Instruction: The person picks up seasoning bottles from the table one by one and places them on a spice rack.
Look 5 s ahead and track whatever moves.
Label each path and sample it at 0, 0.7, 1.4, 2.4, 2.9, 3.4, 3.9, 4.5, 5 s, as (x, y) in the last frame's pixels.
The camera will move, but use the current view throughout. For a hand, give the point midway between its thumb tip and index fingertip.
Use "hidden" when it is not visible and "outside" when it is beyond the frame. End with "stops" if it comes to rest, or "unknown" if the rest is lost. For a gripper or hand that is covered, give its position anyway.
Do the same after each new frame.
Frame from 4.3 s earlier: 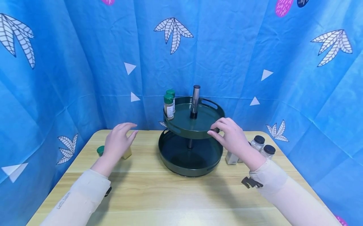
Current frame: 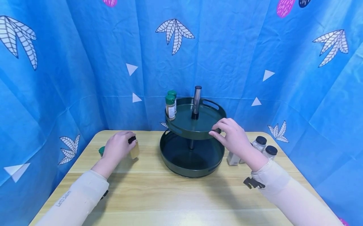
black-capped jar of yellow seasoning: (134, 147) (139, 142) (144, 135) (150, 127) (156, 122) (160, 116) (167, 108) (173, 108) (175, 109)
left hand: (132, 138) (139, 132) (145, 124) (152, 115) (157, 109) (161, 102) (168, 94) (173, 94) (175, 96)

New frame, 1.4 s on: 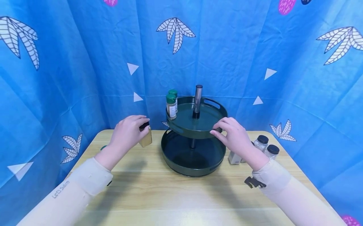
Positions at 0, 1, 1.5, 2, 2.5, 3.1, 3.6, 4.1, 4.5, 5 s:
black-capped jar of yellow seasoning: (145, 134) (151, 126) (156, 121) (160, 115) (168, 107) (174, 107) (176, 108) (176, 113) stops
left hand: (146, 124) (153, 114) (158, 109) (161, 101) (169, 93) (174, 93) (176, 95) (177, 101) stops

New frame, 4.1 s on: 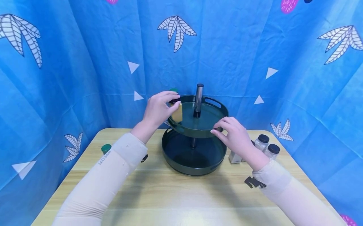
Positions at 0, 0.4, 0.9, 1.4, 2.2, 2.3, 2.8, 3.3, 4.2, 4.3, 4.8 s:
left hand: (178, 99) (178, 102) (178, 102) (176, 103) (169, 108) (168, 109) (162, 118) (152, 126) (141, 138) (140, 138) (131, 143)

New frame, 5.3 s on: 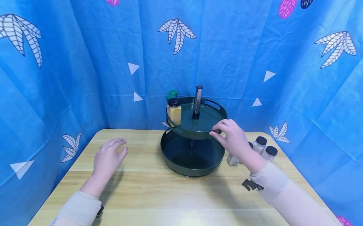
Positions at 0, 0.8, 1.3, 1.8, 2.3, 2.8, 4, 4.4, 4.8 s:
green-capped seasoning bottle with white label: (108, 151) (108, 151) (110, 156) (109, 157) (110, 155) (111, 155) (116, 156) (118, 154) (121, 151)
left hand: (123, 145) (110, 148) (106, 149) (105, 150) (106, 148) (106, 148) (112, 148) (115, 147) (119, 145)

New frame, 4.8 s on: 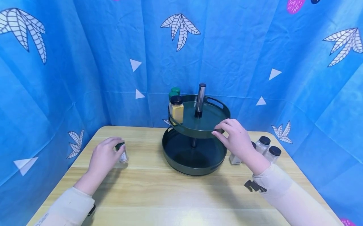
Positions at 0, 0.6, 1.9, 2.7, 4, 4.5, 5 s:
green-capped seasoning bottle with white label: (122, 153) (127, 151) (142, 148) (148, 144) (159, 135) (163, 130) (169, 122)
left hand: (120, 144) (126, 142) (141, 139) (148, 135) (160, 126) (163, 120) (167, 111)

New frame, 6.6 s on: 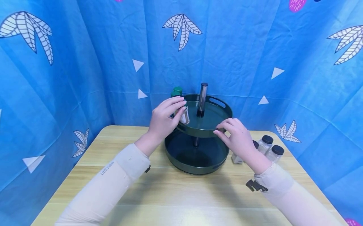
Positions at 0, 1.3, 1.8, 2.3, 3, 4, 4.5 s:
left hand: (183, 105) (187, 109) (185, 111) (183, 113) (181, 121) (181, 144) (179, 151)

